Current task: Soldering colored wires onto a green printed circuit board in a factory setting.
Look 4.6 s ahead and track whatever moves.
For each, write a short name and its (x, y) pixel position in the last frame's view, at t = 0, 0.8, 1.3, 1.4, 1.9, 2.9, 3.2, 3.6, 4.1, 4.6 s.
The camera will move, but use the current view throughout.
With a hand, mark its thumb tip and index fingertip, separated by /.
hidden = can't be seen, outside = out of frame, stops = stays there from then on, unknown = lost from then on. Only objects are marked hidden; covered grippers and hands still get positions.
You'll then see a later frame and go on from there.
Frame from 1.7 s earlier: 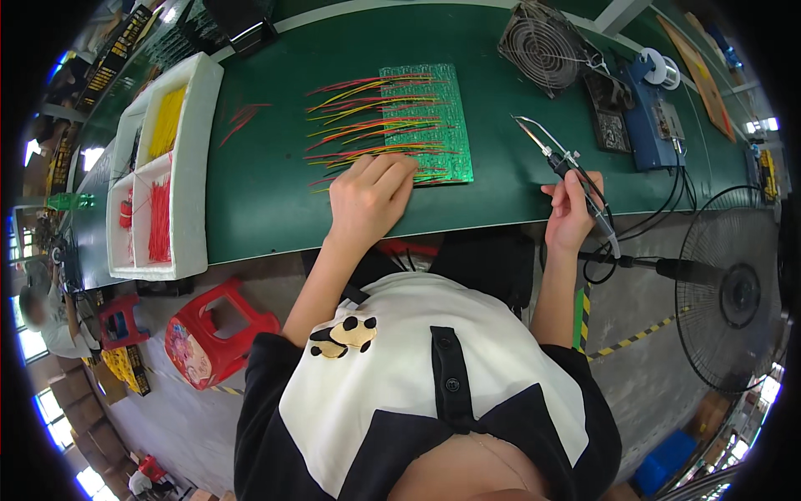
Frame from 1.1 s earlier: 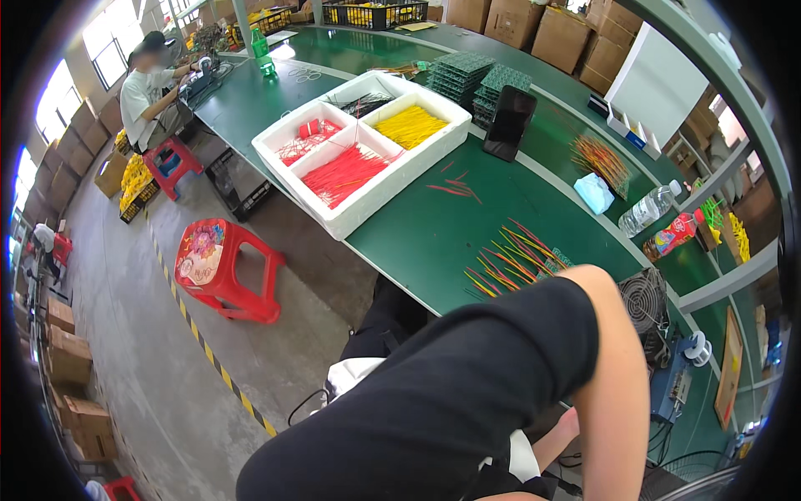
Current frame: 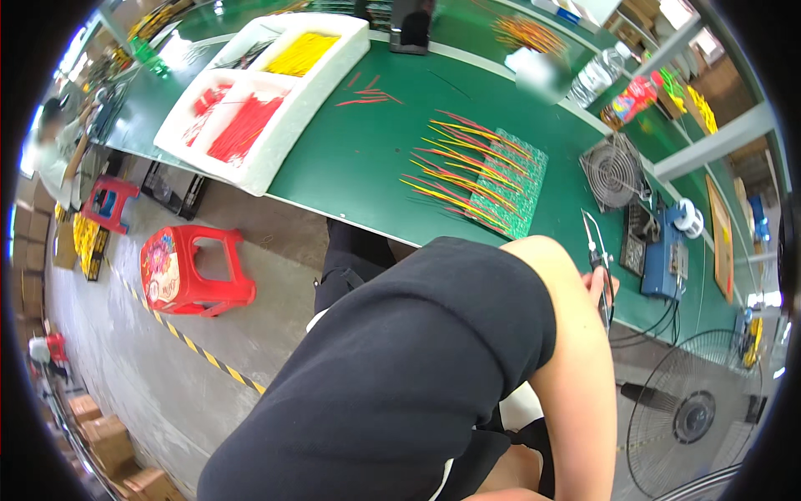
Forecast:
bunch of black wires: hidden hidden hidden hidden hidden hidden hidden hidden (276, 43) (260, 24)
left hand: outside outside outside outside/(593, 500) outside unknown
right hand: (602, 270)/(600, 276) (603, 273)/(602, 280) (603, 268)/(601, 275) (604, 274)/(603, 280) (593, 268)/(594, 278) (590, 269)/(592, 279) (583, 257)/(584, 267) (597, 272)/(596, 279) (600, 274)/(598, 281) (604, 273)/(600, 282)

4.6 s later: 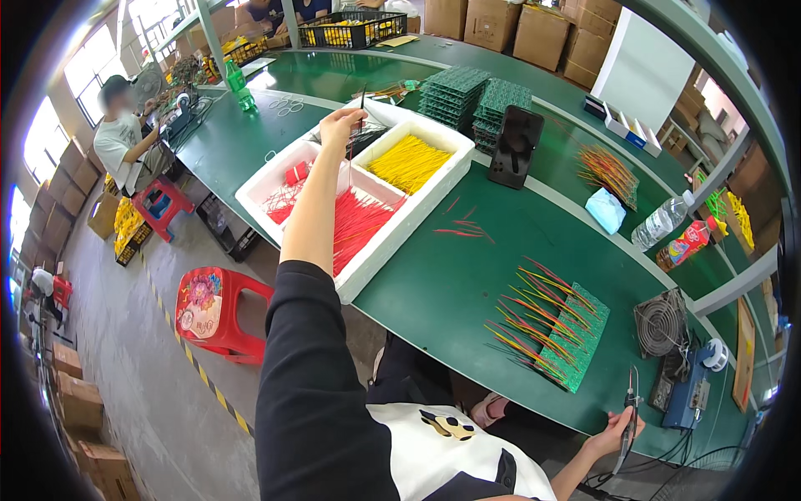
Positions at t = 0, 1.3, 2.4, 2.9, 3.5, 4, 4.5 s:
soldering iron with solder feeder: (631, 406) (629, 413) (621, 408) (628, 401) (636, 393) (636, 385) (635, 384)
bunch of black wires: (362, 110) (358, 91) hidden hidden (578, 286) (576, 313) (571, 319)
left hand: (361, 113)/(361, 110) (344, 81)/(345, 81) (677, 492)/(687, 486) (692, 428)/(700, 417) (577, 279)/(576, 274) (570, 314)/(570, 308) (566, 321)/(564, 315)
right hand: (633, 408)/(628, 415) (630, 409)/(628, 414) (620, 402)/(620, 409) (626, 406)/(625, 413) (635, 391)/(634, 397) (636, 385)/(631, 391) (634, 385)/(631, 391)

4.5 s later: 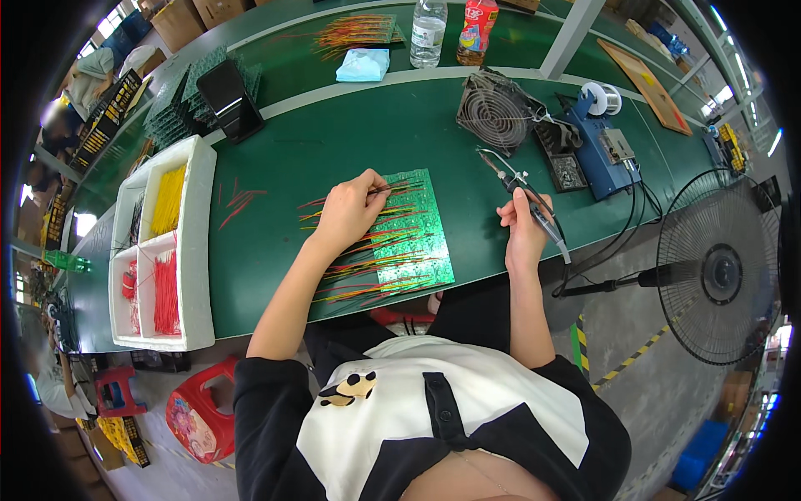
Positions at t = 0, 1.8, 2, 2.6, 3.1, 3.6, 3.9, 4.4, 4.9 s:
soldering iron with solder feeder: (519, 188) (483, 210) (489, 210) (522, 202) (526, 205) (522, 205) (500, 225) (485, 234) (483, 235)
bunch of black wires: (389, 187) (392, 187) (393, 187) (380, 172) (387, 187) (398, 212) stops
left hand: (386, 192)/(379, 189) (386, 194)/(380, 191) (387, 194)/(379, 192) (373, 181)/(369, 179) (378, 205)/(381, 198) (388, 219)/(390, 212) stops
right hand: (519, 190)/(522, 197) (484, 211)/(492, 216) (490, 209)/(497, 216) (528, 203)/(525, 210) (528, 207)/(530, 214) (524, 211)/(527, 217) (505, 229)/(512, 235) (489, 237)/(499, 241) (487, 238)/(498, 243)

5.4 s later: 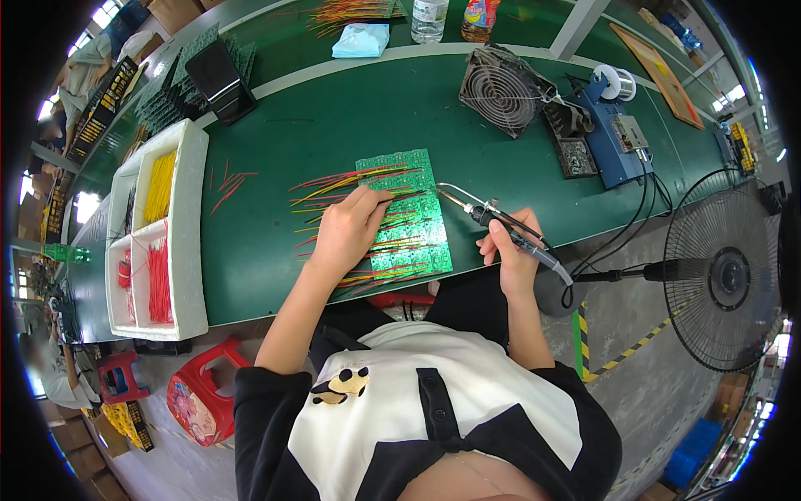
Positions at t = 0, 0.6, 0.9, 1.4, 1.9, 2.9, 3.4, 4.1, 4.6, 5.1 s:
soldering iron with solder feeder: (488, 219) (527, 193) (535, 192) (534, 194) (515, 198) (479, 217) (485, 216) (533, 196) (528, 199) (509, 224)
green circuit board with wires: (404, 215) (404, 215) (404, 215) (398, 193) stops
bunch of black wires: (396, 198) (391, 198) (367, 210) (413, 221) (394, 191) (396, 195) (395, 196) (350, 203) (407, 209) (415, 214)
left hand: (383, 204)/(387, 196) (383, 205)/(382, 198) (357, 216)/(357, 213) (402, 230)/(406, 220) (387, 197)/(381, 195) (384, 205)/(383, 203) (386, 204)/(381, 203) (336, 211)/(331, 209) (396, 214)/(392, 209) (402, 219)/(402, 216)
right hand: (492, 223)/(503, 227) (532, 195)/(535, 203) (537, 196)/(542, 203) (534, 200)/(537, 205) (516, 203)/(523, 208) (483, 223)/(494, 225) (488, 220)/(499, 224) (535, 201)/(540, 208) (531, 203)/(535, 209) (517, 227)/(522, 233)

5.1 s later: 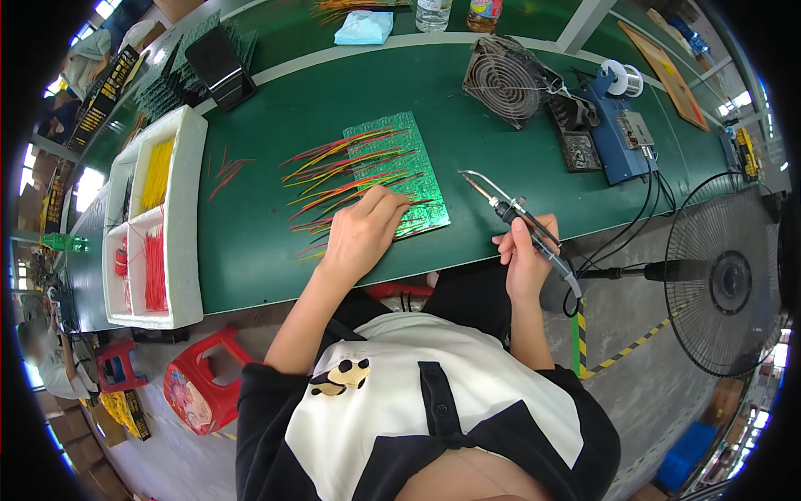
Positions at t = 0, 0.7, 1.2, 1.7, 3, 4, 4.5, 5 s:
soldering iron with solder feeder: (511, 215) (501, 227) (495, 230) (492, 229) (539, 193) (491, 233) (491, 234) (559, 194)
green circuit board with wires: (396, 175) (396, 175) (396, 175) (396, 175) (391, 153) stops
bunch of black wires: (414, 203) (417, 201) (417, 201) (417, 201) (398, 206) (406, 208) (407, 209) hidden
left hand: (401, 208)/(401, 205) (404, 208)/(406, 204) (404, 210)/(404, 204) (403, 210)/(405, 204) (381, 206)/(388, 195) (385, 215)/(397, 201) (390, 214)/(397, 201) (391, 220)/(396, 198)
right hand: (518, 220)/(523, 226) (507, 229)/(516, 238) (501, 232)/(511, 240) (502, 229)/(509, 238) (541, 198)/(545, 205) (498, 235)/(508, 241) (497, 237)/(507, 243) (563, 199)/(563, 208)

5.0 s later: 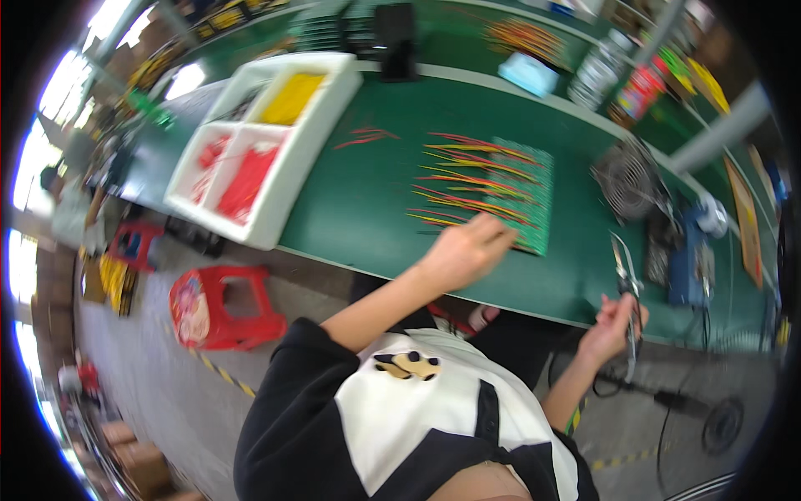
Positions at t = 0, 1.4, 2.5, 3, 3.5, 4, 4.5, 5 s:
soldering iron with solder feeder: (628, 291) (626, 282) (625, 288) (625, 283) (586, 268) (574, 266) (573, 265) (589, 268)
green circuit board with wires: (518, 195) (518, 195) (518, 195) (499, 241) stops
bunch of yellow wires: hidden (287, 71) (524, 121) (527, 172) (522, 200) stops
left hand: (497, 251)/(512, 235) (285, 79)/(289, 79) (515, 121)/(510, 121) (514, 175)/(512, 168) (511, 203)/(511, 195) stops
right hand: (630, 296)/(627, 304) (626, 287)/(622, 296) (623, 289)/(622, 296) (623, 285)/(624, 292) (590, 273)/(591, 281) (578, 269)/(580, 279) (574, 267)/(578, 277) (594, 273)/(593, 280)

